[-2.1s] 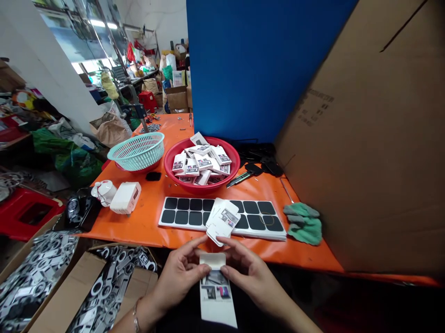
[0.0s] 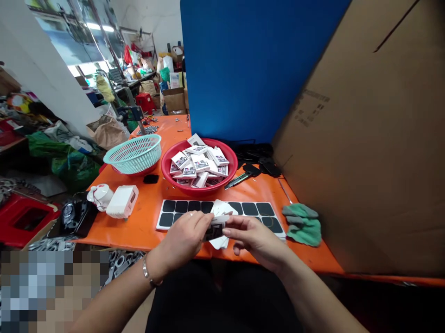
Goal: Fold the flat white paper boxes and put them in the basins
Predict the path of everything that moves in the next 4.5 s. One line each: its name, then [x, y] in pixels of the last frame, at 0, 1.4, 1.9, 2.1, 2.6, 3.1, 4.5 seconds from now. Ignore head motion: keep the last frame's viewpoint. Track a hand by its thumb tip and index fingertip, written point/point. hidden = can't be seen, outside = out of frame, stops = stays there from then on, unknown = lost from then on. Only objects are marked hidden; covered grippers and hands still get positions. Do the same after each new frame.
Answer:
white printed paper box: [218, 227] [215, 299] [217, 306] [218, 299] [206, 196] [199, 158] [199, 158]
white printed paper box: hidden [222, 226] [222, 226] [222, 226] [222, 226] [220, 222] [216, 266]
left hand: [205, 226]/[216, 215] [212, 280]/[212, 270] [216, 275]/[212, 272] [213, 276]/[213, 275] [178, 226]/[172, 208] [217, 248]/[223, 227] [212, 253]/[207, 229]
right hand: [223, 230]/[219, 227] [222, 271]/[216, 270] [214, 273]/[218, 275] [222, 271]/[219, 276] [228, 205]/[227, 199] [224, 221]/[223, 212] [223, 247]/[228, 226]

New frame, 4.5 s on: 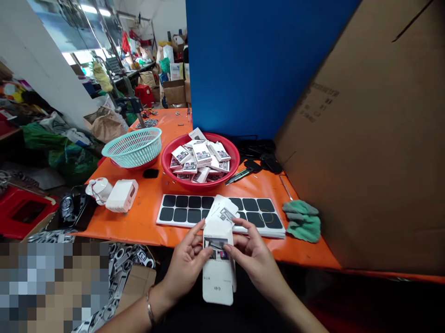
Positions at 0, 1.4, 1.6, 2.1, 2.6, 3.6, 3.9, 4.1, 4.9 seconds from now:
white printed paper box: [218, 262] [219, 292] [206, 180] [189, 168] stops
white printed paper box: [225, 212] [225, 212] [225, 212] [223, 216] [228, 223] [223, 251] [227, 292] [231, 300] [228, 297]
left hand: [214, 248]/[208, 224] [203, 260]/[205, 252] [189, 217]/[186, 202] [219, 239]/[224, 219] [209, 218]/[220, 212] [214, 240]/[212, 222] [218, 267]/[215, 264] [224, 269]/[223, 267] [224, 277]/[226, 278]
right hand: [225, 242]/[230, 222] [222, 263]/[217, 257] [230, 196]/[228, 185] [227, 213]/[225, 203] [235, 233]/[227, 222] [229, 237]/[231, 214] [228, 264]/[225, 260] [231, 266]/[232, 268] [235, 283]/[226, 277]

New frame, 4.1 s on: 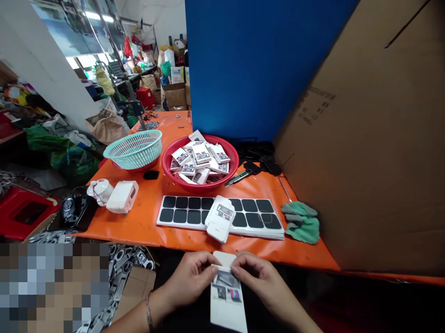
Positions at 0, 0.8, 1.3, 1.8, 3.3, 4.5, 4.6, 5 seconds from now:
white printed paper box: [227, 295] [223, 293] [191, 175] stops
white printed paper box: [221, 218] [221, 218] [219, 219] [222, 217] [214, 258] [220, 287] [220, 288] [218, 292]
left hand: [222, 269]/[222, 267] [222, 275]/[224, 277] [209, 233]/[212, 219] [214, 235]/[220, 214] [208, 243]/[213, 249] [218, 266]/[219, 250] [219, 267]/[220, 248] [218, 262]/[217, 262]
right hand: [230, 265]/[230, 268] [233, 282]/[224, 277] [222, 201]/[220, 193] [226, 204]/[225, 197] [221, 246]/[215, 233] [231, 263]/[224, 250] [231, 266]/[224, 250] [219, 262]/[218, 262]

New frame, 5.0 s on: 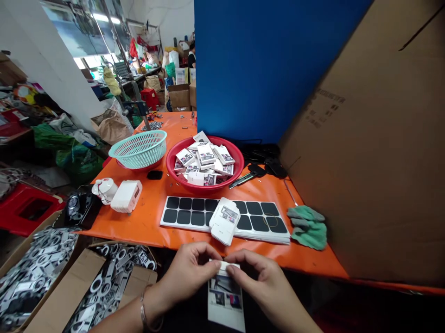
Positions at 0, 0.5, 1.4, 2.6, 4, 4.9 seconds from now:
white printed paper box: [225, 297] [225, 299] [207, 154] stops
white printed paper box: [225, 221] [225, 221] [223, 220] [224, 241] [229, 291] [231, 298]
left hand: [224, 266]/[222, 266] [223, 277]/[224, 274] [219, 241]/[225, 222] [216, 248]/[218, 250] [222, 271]/[218, 266] [228, 273]/[226, 269]
right hand: [225, 266]/[223, 266] [225, 265]/[229, 273] [225, 218]/[222, 207] [235, 242]/[227, 239] [235, 277]/[228, 266] [232, 270]/[230, 271]

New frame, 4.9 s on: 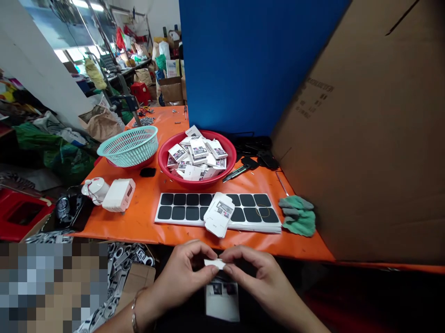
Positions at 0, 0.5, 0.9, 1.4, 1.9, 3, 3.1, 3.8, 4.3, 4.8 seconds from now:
white printed paper box: [221, 290] [223, 292] [224, 284] [181, 159] stops
white printed paper box: [220, 214] [220, 214] [220, 214] [217, 212] [220, 210] [219, 252] [214, 248] [219, 267] [220, 292] [222, 296]
left hand: [220, 265]/[219, 261] [219, 266]/[218, 266] [208, 266]/[210, 248] [214, 239]/[221, 223] [210, 218]/[215, 202] [213, 241]/[211, 229] [208, 239]/[203, 223] [218, 270]/[212, 239] [213, 266]/[208, 266] [223, 263]/[221, 260]
right hand: [224, 262]/[222, 263] [222, 263]/[221, 267] [223, 256]/[221, 253] [221, 208]/[219, 198] [227, 202]/[229, 196] [224, 238]/[223, 213] [223, 243]/[227, 213] [228, 264]/[225, 230] [223, 261]/[219, 264] [222, 263]/[223, 263]

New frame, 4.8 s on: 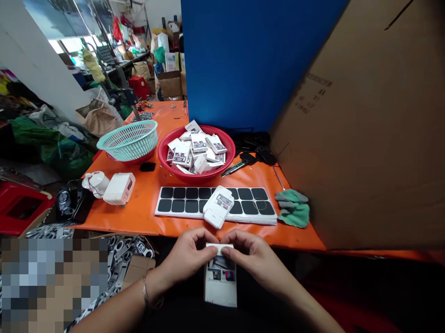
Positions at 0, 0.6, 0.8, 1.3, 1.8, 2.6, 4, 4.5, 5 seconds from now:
white printed paper box: [220, 276] [215, 273] [211, 166] [217, 133] stops
white printed paper box: [219, 206] [219, 206] [219, 206] [220, 204] [215, 227] [214, 241] [217, 275] [215, 271] [212, 179]
left hand: [221, 249]/[219, 247] [207, 248]/[209, 242] [196, 214]/[194, 201] [216, 217]/[219, 202] [210, 222]/[217, 215] [208, 224]/[211, 220] [217, 246]/[216, 249] [213, 244]/[214, 247] [190, 217]/[189, 203]
right hand: [220, 248]/[222, 250] [221, 250]/[215, 239] [231, 176]/[229, 168] [223, 196]/[221, 186] [222, 228]/[214, 227] [220, 226]/[218, 210] [219, 243]/[221, 250] [217, 241]/[216, 245] [226, 184]/[227, 175]

